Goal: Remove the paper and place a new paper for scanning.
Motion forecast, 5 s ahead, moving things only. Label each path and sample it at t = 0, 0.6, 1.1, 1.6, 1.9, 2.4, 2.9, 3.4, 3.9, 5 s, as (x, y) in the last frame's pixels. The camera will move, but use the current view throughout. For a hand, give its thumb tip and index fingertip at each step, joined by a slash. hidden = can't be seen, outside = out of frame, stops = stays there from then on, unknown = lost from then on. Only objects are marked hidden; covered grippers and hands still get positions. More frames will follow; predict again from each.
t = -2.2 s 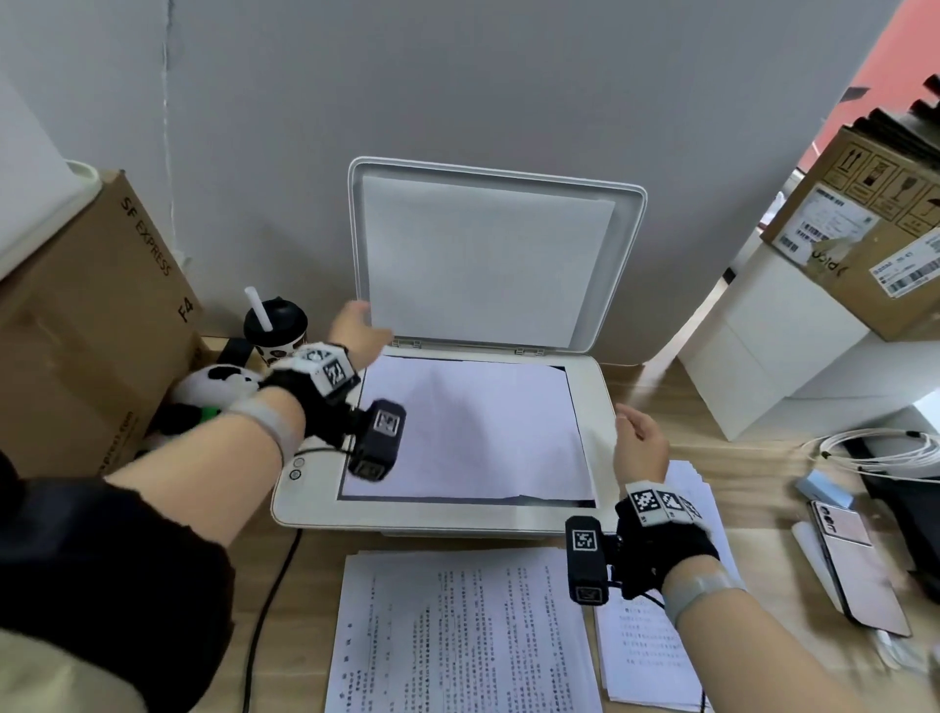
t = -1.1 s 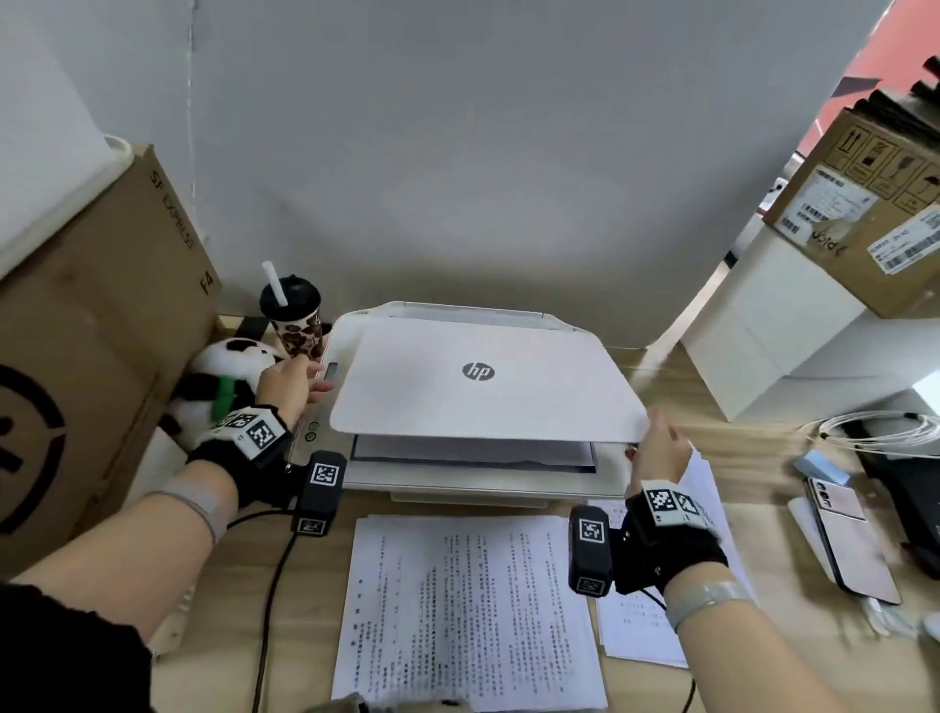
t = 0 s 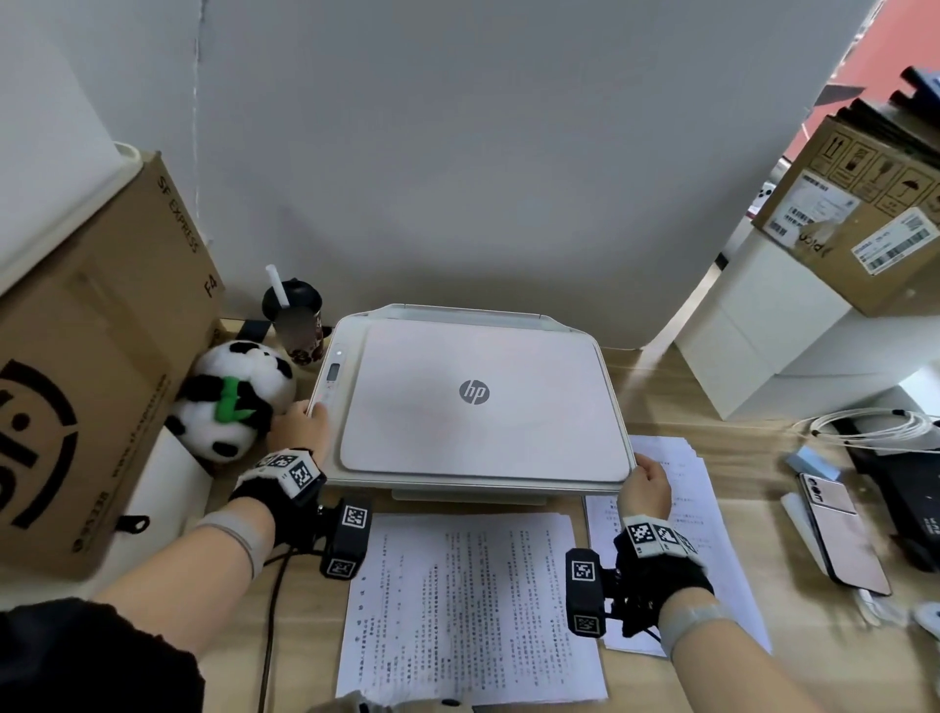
white HP scanner lid: (479, 398) (479, 398) (479, 398) (479, 398) (479, 398) (479, 398) (479, 398) (479, 398) (479, 398) (498, 269)
left hand: (317, 406)/(320, 416) (318, 464)/(287, 444) (318, 466)/(285, 446) (318, 465)/(284, 444) (318, 466)/(286, 445) (318, 468)/(288, 445) (315, 467)/(286, 445) (314, 468)/(286, 445) (305, 429)/(284, 410) (320, 221)/(349, 222)
right hand: (642, 472)/(630, 454) (637, 481)/(632, 458) (637, 478)/(633, 457) (637, 479)/(634, 457) (637, 478)/(634, 457) (638, 478)/(633, 457) (638, 478)/(633, 457) (637, 477)/(632, 457) (636, 475)/(630, 456) (597, 417)/(590, 406)

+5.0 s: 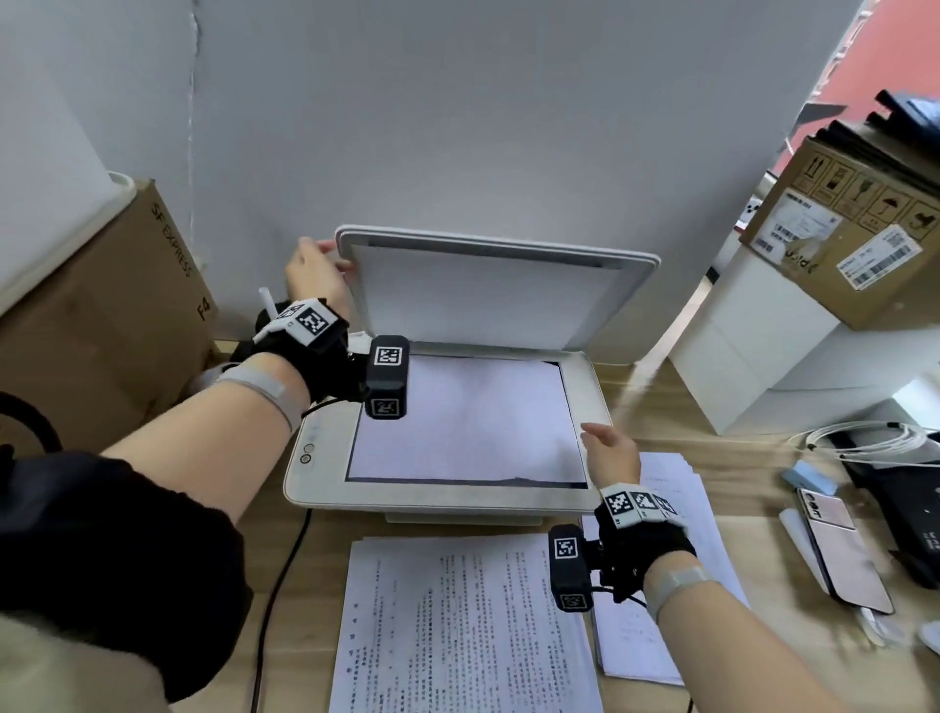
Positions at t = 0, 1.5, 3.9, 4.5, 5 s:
white HP scanner lid: (488, 291) (487, 260) stops
printed paper sheet: (467, 420) (491, 382) (662, 567) stops
left hand: (310, 246)/(339, 248) (370, 372)/(379, 365) (383, 559)/(397, 566) unknown
right hand: (590, 437)/(583, 426) (605, 391)/(604, 381) (614, 596)/(601, 602) (542, 584)/(558, 596) (578, 584)/(570, 590)

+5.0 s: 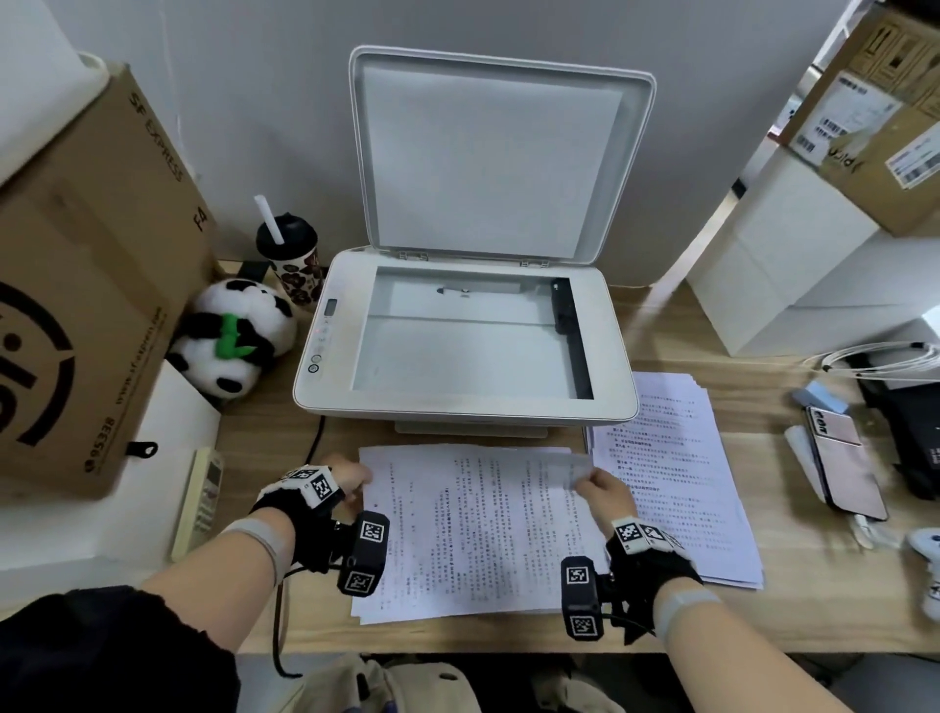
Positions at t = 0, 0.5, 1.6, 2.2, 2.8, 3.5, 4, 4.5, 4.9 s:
white HP scanner lid: (495, 159) (495, 159) (495, 159) (495, 159) (495, 159) (495, 158) (495, 188) (480, 299) (478, 332)
printed paper sheet: (473, 526) (553, 401) (474, 333) (469, 332) (473, 331) (473, 331) (473, 331) (473, 331) hidden
left hand: (369, 481)/(360, 493) (438, 369)/(426, 379) (378, 345)/(377, 348) (399, 352)/(397, 335) (400, 346)/(398, 331) (376, 206)/(347, 175) (327, 173)/(334, 170) (310, 285)/(322, 297) (325, 325)/(322, 341)
right hand: (579, 488)/(571, 493) (680, 377)/(677, 390) (567, 363)/(574, 348) (542, 362)/(559, 335) (540, 357)/(565, 328) (604, 310)/(602, 305) (634, 297)/(624, 295) (647, 321)/(632, 326) (642, 369)/(631, 365)

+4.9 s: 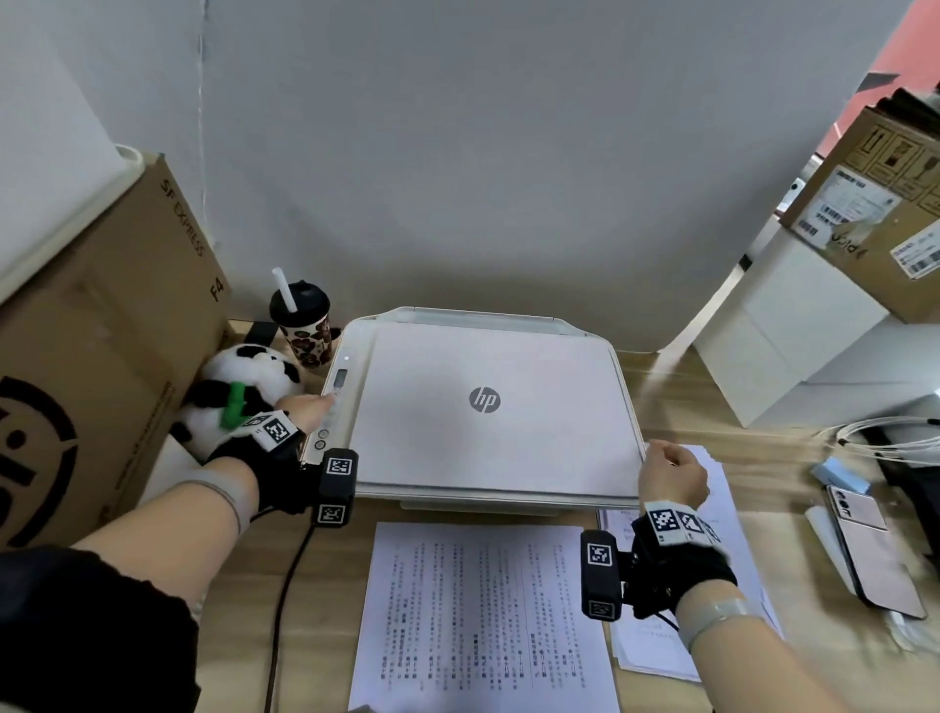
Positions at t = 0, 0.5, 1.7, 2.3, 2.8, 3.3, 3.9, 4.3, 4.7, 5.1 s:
white HP scanner lid: (489, 406) (489, 406) (489, 406) (489, 406) (489, 406) (489, 406) (489, 406) (489, 406) (488, 405) (494, 380)
left hand: (332, 395)/(328, 410) (335, 404)/(337, 421) (313, 475)/(291, 449) (314, 475)/(291, 450) (313, 475)/(291, 449) (314, 474)/(292, 449) (310, 476)/(295, 450) (329, 439)/(329, 412) (359, 449)/(345, 433) (338, 375)/(340, 389)
right hand: (657, 450)/(645, 444) (653, 472)/(643, 449) (653, 494)/(650, 469) (653, 497)/(650, 472) (653, 497)/(650, 470) (652, 494)/(649, 470) (652, 492)/(647, 468) (651, 501)/(647, 464) (653, 492)/(641, 460) (684, 472)/(663, 447)

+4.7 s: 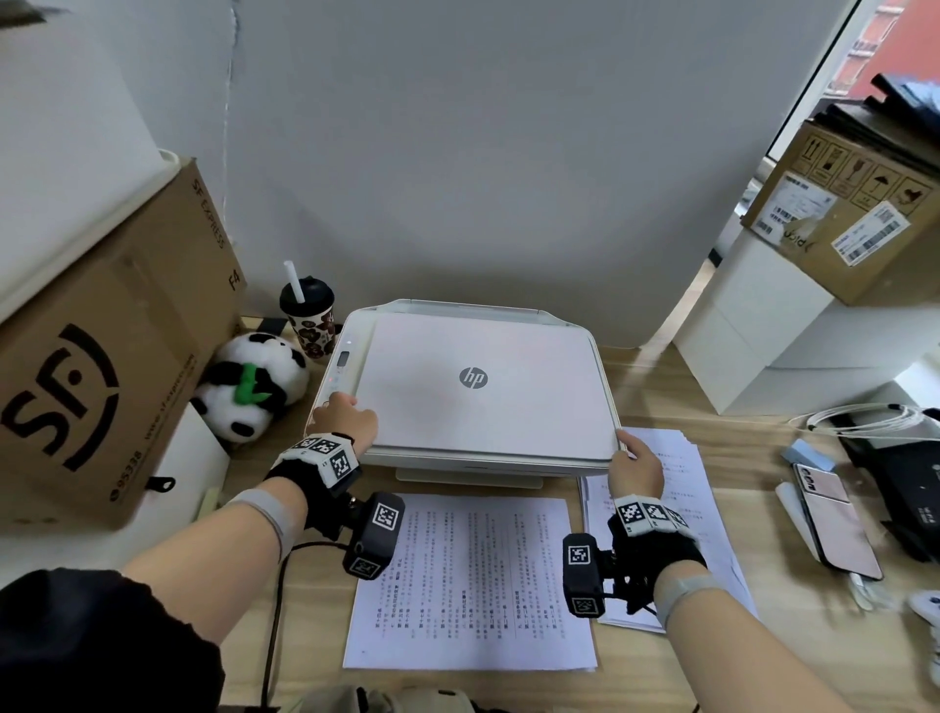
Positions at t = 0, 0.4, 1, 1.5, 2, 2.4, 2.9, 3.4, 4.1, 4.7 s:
white HP scanner lid: (477, 382) (481, 356) (496, 249) (492, 233) stops
printed paper sheet: hidden (485, 384) (485, 384) (468, 352) (496, 332) (512, 342) (500, 403) (691, 392) (662, 521) (662, 521)
left hand: (359, 417)/(347, 406) (342, 349)/(344, 360) (375, 200)/(377, 191) (365, 280)/(346, 259) (402, 344)/(397, 349) (380, 274)/(422, 317) (398, 378)/(392, 372) (453, 442)/(443, 474) (420, 513)/(426, 535) (354, 531)/(363, 536)
right hand: (625, 458)/(616, 431) (651, 437)/(634, 416) (568, 389)/(578, 383) (545, 392)/(562, 385) (592, 366)/(586, 367) (622, 369)/(615, 357) (596, 437)/(592, 442) (700, 499)/(698, 511) (641, 616)/(653, 633) (568, 542)/(572, 549)

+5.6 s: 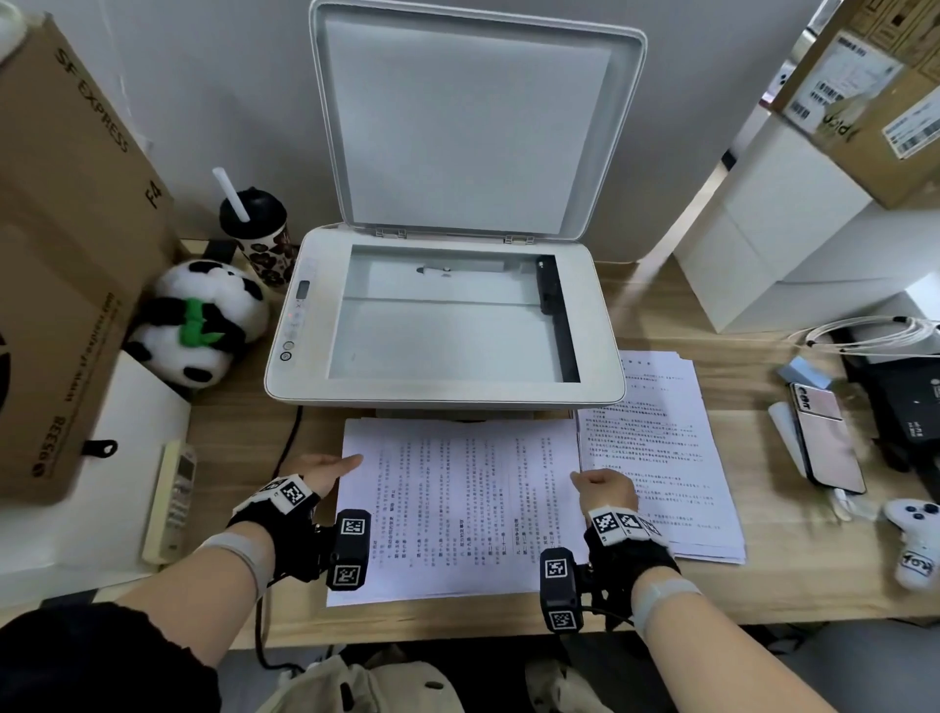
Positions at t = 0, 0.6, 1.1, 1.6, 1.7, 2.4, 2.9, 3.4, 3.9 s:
printed paper sheet: (460, 507) (502, 507) (525, 370) (460, 283) (456, 305) (456, 316) stops
left hand: (362, 457)/(342, 464) (389, 474)/(373, 441) (395, 303)/(399, 315) (355, 314)/(361, 313) (349, 339)/(355, 324) (393, 344)/(386, 306) (392, 344)/(382, 307) (395, 337)/(385, 299) (351, 164)/(311, 144)
right hand: (574, 475)/(577, 482) (625, 486)/(610, 480) (671, 354)/(653, 350) (572, 315)/(566, 309) (569, 341)/(563, 325) (518, 348)/(542, 313) (516, 344)/(541, 306) (519, 336)/(542, 300) (602, 307)/(603, 302)

